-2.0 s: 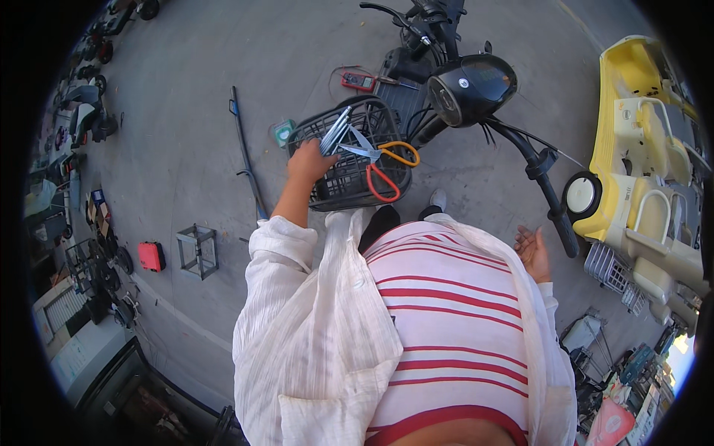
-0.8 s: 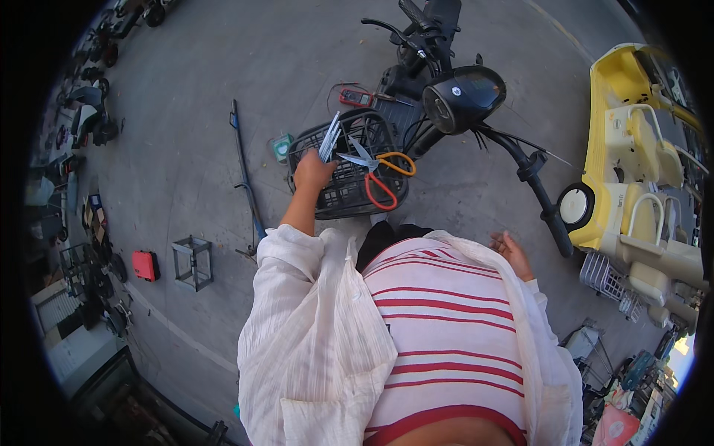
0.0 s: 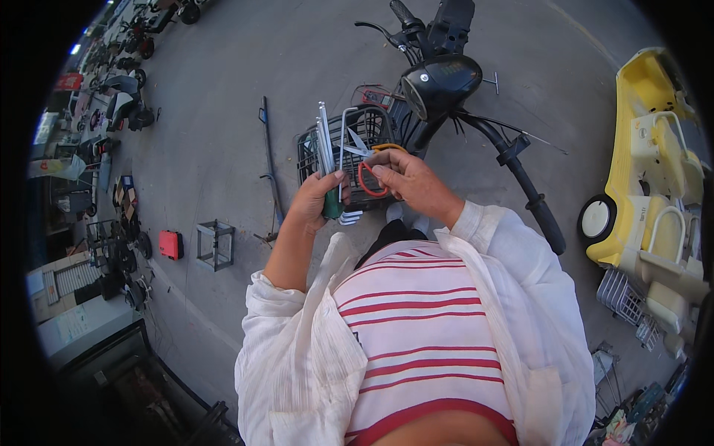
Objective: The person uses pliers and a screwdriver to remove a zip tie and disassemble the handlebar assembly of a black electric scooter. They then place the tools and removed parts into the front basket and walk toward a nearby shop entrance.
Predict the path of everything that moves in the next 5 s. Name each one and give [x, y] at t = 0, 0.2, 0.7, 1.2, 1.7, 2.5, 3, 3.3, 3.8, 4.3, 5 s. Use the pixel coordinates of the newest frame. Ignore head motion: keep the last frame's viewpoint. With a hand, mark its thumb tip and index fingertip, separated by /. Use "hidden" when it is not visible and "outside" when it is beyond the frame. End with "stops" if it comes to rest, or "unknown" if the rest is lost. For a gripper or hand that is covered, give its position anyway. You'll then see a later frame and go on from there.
hex key set in green holder: [329, 173] [349, 195] [310, 227] [278, 271] [264, 290] [262, 292] [266, 277] [288, 244] [384, 172] [371, 214] [393, 165]
single long silver hex key: [341, 151] [361, 171] [359, 248] [293, 321] [268, 334] [253, 331] hidden hidden hidden hidden hidden
left hand: [341, 172]/[342, 174] [359, 192]/[364, 193] [296, 214]/[309, 221] [261, 263]/[279, 264] [249, 284]/[262, 284] [248, 286]/[261, 285] [261, 266]/[277, 264] [287, 240]/[298, 232] [305, 183]/[318, 184] [295, 152]/[305, 155] [295, 177]/[298, 177]
right hand: [378, 167]/[370, 168] [352, 166]/[352, 174] [347, 253]/[336, 247] [289, 321]/[275, 322] [266, 333]/[250, 335] [263, 340]/[256, 316] [271, 302]/[271, 267] [291, 267]/[285, 237] [371, 187]/[373, 187] [361, 215]/[354, 218] [385, 185]/[403, 161]

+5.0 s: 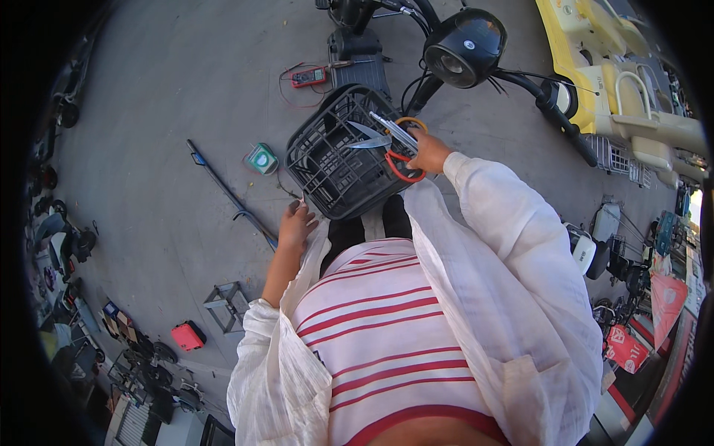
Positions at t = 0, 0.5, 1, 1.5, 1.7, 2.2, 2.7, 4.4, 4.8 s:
hex key set in green holder: [404, 138] [404, 128] [492, 190] [485, 209] [481, 193] [427, 149] [366, 141] [296, 417] [282, 435]
scissors with red and orange handles: [388, 142] [398, 139] [479, 188] [471, 205] [465, 190] [415, 158] [363, 157] hidden hidden
black grid basket lid: [351, 151] [352, 152] [355, 159] [355, 172] [361, 168] [358, 156] [346, 151] hidden hidden
small black brake lever part: hidden hidden hidden hidden hidden hidden [255, 249] [314, 423] [297, 436]
left hand: [305, 204]/[302, 201] [313, 192]/[314, 192] [353, 131]/[359, 131] [358, 144]/[353, 137] [362, 146]/[356, 137] [335, 161]/[337, 157] [250, 257]/[254, 250] [312, 430]/[308, 424] [300, 440]/[296, 436]
right hand: [408, 163]/[410, 130] [415, 154]/[413, 141] [480, 216]/[484, 211] [475, 231]/[480, 228] [471, 218]/[474, 211] [431, 181]/[432, 173] [394, 154]/[392, 148] [309, 423]/[307, 414] [289, 440]/[292, 434]

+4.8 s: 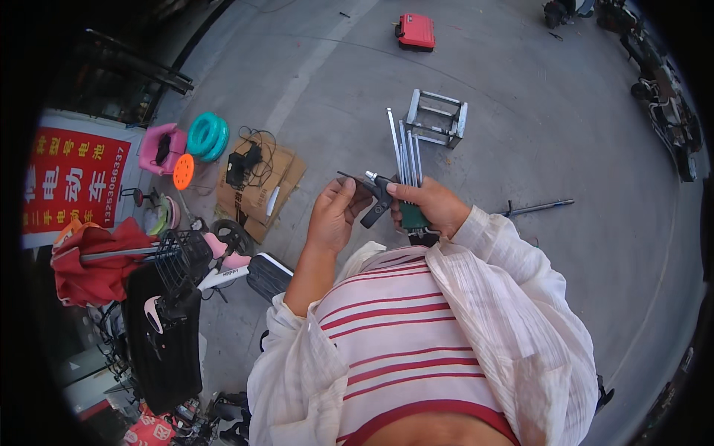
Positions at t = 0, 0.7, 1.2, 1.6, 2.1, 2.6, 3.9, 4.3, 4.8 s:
hex key set in green holder: [411, 184] [314, 15] outside outside outside outside [127, 41] [97, 74] [66, 99]
small black brake lever part: [377, 197] [253, 50] [223, 9] [207, 7] [183, 23] [164, 26] [117, 56] [113, 72] [109, 89]
left hand: [349, 182]/[360, 179] [244, 55]/[258, 43] [220, 10]/[224, 7] [207, 5]/[209, 6] [183, 21]/[184, 23] [165, 25]/[166, 25] [118, 54]/[119, 55] [115, 76]/[116, 79] [108, 91]/[109, 92]
right hand: [391, 185]/[394, 199] [303, 16]/[305, 27] outside outside outside outside [128, 39]/[129, 40] [97, 71]/[98, 73] [67, 98]/[67, 100]

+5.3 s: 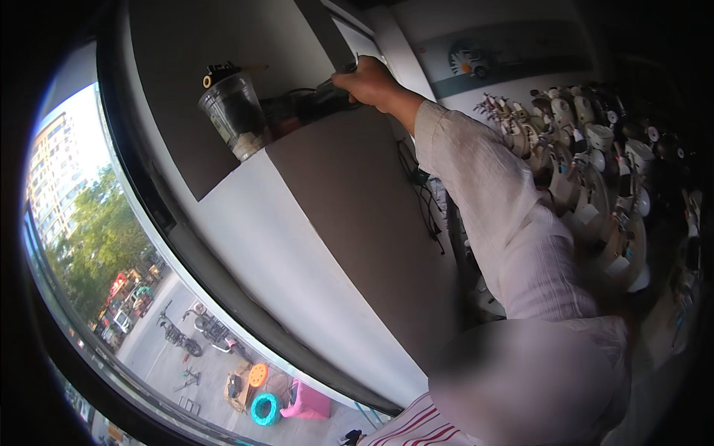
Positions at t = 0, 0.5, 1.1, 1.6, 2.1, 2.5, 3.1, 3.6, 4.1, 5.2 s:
small black brake lever part: [351, 437] outside outside hidden hidden hidden hidden hidden hidden hidden
left hand: [363, 424]/[362, 423] [363, 434]/[362, 434] outside unknown
right hand: [333, 80]/[345, 82] [293, 119]/[312, 99] [363, 352]/[353, 348] outside unknown

